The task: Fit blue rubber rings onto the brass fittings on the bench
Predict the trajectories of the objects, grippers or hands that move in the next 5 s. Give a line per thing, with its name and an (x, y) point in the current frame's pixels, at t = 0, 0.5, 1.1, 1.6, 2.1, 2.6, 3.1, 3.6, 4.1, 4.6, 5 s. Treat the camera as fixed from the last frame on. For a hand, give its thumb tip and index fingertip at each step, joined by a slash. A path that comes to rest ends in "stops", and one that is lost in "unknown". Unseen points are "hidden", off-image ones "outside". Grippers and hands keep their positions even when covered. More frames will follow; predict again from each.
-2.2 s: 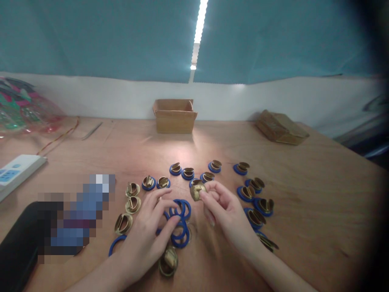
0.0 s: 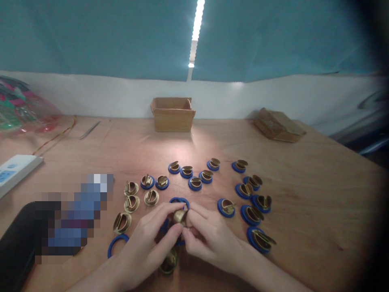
brass fitting with hinged flap: (181, 217) (173, 211) (158, 193) (164, 197) (162, 196) stops
brass fitting with hinged flap: (195, 182) (195, 182) (195, 182) (195, 182) (195, 182) (198, 185) (189, 199) (178, 215) (178, 214) (176, 214) (176, 218)
blue rubber ring: (194, 184) (194, 184) (194, 184) (194, 184) (194, 184) (197, 187) (187, 200) (174, 211) stops
left hand: (177, 225)/(187, 207) (175, 218)/(182, 202) (161, 199)/(164, 185) (165, 201)/(170, 190) (160, 198)/(165, 192) (165, 205)/(172, 202) (173, 220)/(180, 202) (177, 223)/(181, 200) (179, 224)/(182, 201) (178, 223)/(183, 202) (177, 228)/(184, 203)
right hand: (188, 229)/(194, 241) (196, 203)/(200, 222) (182, 213)/(194, 231) (183, 212)/(193, 229) (202, 190)/(192, 176) (204, 186)/(199, 189) (200, 199)/(195, 199) (186, 225)/(182, 206) (183, 224)/(182, 200) (185, 223)/(181, 200) (185, 225)/(183, 203)

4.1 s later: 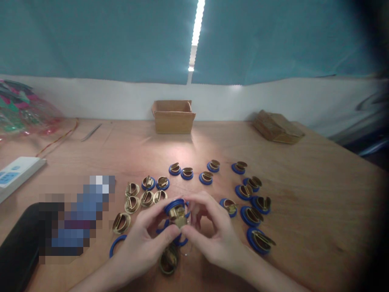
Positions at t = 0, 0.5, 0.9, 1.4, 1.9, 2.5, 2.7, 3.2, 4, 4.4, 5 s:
brass fitting with hinged flap: (178, 215) (177, 215) (177, 219) (182, 220) (179, 215) (178, 221) (176, 221) (174, 216) (176, 208) (180, 210) (183, 206)
blue rubber ring: (176, 209) (174, 209) (175, 211) (180, 215) (177, 210) (177, 214) (175, 217) (174, 217) (172, 213) (174, 211) (166, 217)
left hand: (179, 225)/(183, 202) (178, 224)/(184, 203) (177, 228)/(185, 205) (179, 228)/(187, 207) (181, 225)/(183, 202) (183, 228)/(187, 204) (185, 237)/(187, 207) (180, 228)/(181, 212) (167, 209)/(172, 199) (167, 207)/(171, 205) (171, 213)/(170, 202)
right hand: (183, 225)/(183, 201) (185, 224)/(181, 201) (185, 226)/(183, 204) (184, 226)/(184, 211) (184, 213)/(183, 207) (186, 212)/(184, 212) (188, 215)/(183, 216) (186, 222)/(181, 228) (185, 209)/(179, 202) (181, 210)/(188, 217) (184, 214)/(191, 221)

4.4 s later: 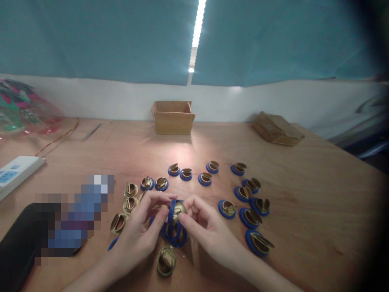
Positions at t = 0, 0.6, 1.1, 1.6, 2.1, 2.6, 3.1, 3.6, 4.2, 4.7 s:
brass fitting with hinged flap: (178, 212) (181, 207) (175, 216) (177, 215) (177, 220) (167, 208) (158, 198) (143, 204) (156, 201) (160, 205)
blue rubber ring: (172, 213) (164, 218) (161, 220) stops
left hand: (166, 208)/(169, 206) (170, 214)/(168, 203) (174, 220)/(180, 206) (172, 220)/(179, 208) (174, 221)/(181, 210) (166, 209)/(170, 199) (158, 198)/(160, 188) (138, 188)/(149, 188) (156, 195)/(160, 195) (168, 211)/(162, 196)
right hand: (179, 212)/(186, 218) (182, 216)/(190, 222) (174, 231)/(182, 237) (181, 228)/(182, 237) (182, 233)/(187, 246) (195, 197)/(190, 196) (185, 217)/(174, 213) (182, 226)/(183, 237) (176, 258)/(199, 264) (183, 208)/(201, 226)

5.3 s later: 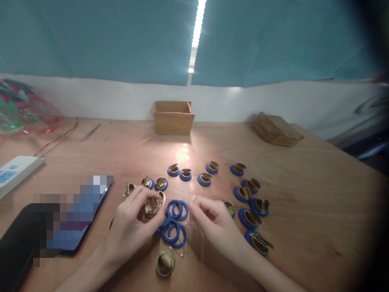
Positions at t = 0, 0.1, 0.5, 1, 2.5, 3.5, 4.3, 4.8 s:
brass fitting with hinged flap: (152, 208) (150, 210) (147, 211) hidden hidden hidden (140, 212) (140, 212)
brass fitting with hinged flap: (146, 182) (146, 182) (146, 182) (146, 182) hidden (176, 215) (178, 216) (176, 220)
blue rubber ring: (147, 185) (147, 185) (147, 185) (147, 185) hidden (177, 209) (175, 212) (174, 212)
left hand: (161, 205)/(160, 202) (159, 205)/(160, 206) (155, 205)/(155, 208) (150, 202)/(151, 204) (156, 202)/(165, 181) (171, 220)/(175, 203) (179, 230)/(174, 213) (182, 235)/(177, 208)
right hand: (188, 202)/(203, 223) (187, 203)/(203, 223) (189, 202)/(203, 224) (190, 200)/(205, 221) (186, 205)/(196, 226) (185, 217)/(177, 218) (189, 214)/(180, 207) (189, 217)/(182, 211)

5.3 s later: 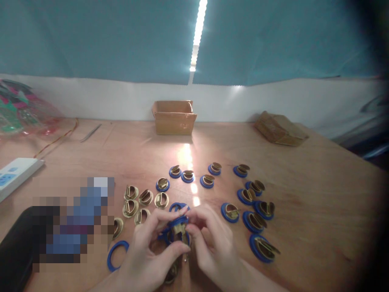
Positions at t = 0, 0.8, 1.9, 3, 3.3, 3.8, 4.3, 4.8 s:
brass fitting with hinged flap: (179, 231) (179, 232) (179, 217) (183, 214) (178, 223) (176, 228) (182, 236) (162, 211)
blue rubber ring: (177, 223) (177, 228) (173, 226) (165, 225) hidden hidden hidden hidden
left hand: (185, 242)/(181, 220) (180, 244)/(181, 218) (165, 228)/(177, 218) (172, 227)/(178, 208) (176, 228)/(181, 210) (176, 228)/(184, 218) (177, 230)/(187, 222) (162, 211)/(167, 201)
right hand: (194, 223)/(185, 219) (191, 227)/(185, 227) (187, 217)/(181, 217) (182, 222)/(194, 226) (180, 239)/(191, 242) (183, 240)/(188, 248) (186, 229)/(207, 247) (182, 237)/(173, 224)

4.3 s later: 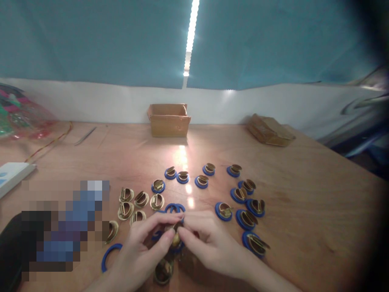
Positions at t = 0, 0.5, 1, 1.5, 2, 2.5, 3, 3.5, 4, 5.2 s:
brass fitting with hinged flap: (176, 234) (156, 211) (131, 182) (133, 189) (134, 191) (136, 190) stops
brass fitting with hinged flap: (158, 185) (158, 185) (158, 185) (158, 185) (158, 185) (159, 185) (182, 200) (175, 213) (178, 219) (179, 224)
blue rubber ring: (158, 187) (158, 187) (158, 187) (158, 187) (158, 187) (169, 193) (184, 201) (176, 208) (177, 211) (177, 217)
brass fitting with hinged flap: (110, 232) (106, 232) hidden hidden hidden hidden (102, 230) (102, 230) hidden hidden
left hand: (171, 229)/(181, 221) (157, 212)/(162, 201) (139, 184)/(137, 177) (142, 187)/(141, 184) (143, 186)/(143, 185) (163, 185)/(162, 183) (176, 196)/(175, 203) (171, 212)/(170, 196) (183, 231)/(177, 211) (184, 238)/(182, 210)
right hand: (180, 228)/(200, 244) (176, 236)/(167, 223) (186, 219)/(179, 226) (186, 216)/(184, 222) (185, 217)/(183, 221) (185, 219)/(175, 217) (186, 214)/(181, 206) (185, 224)/(178, 205) (193, 214)/(186, 206) (192, 217)/(188, 222)

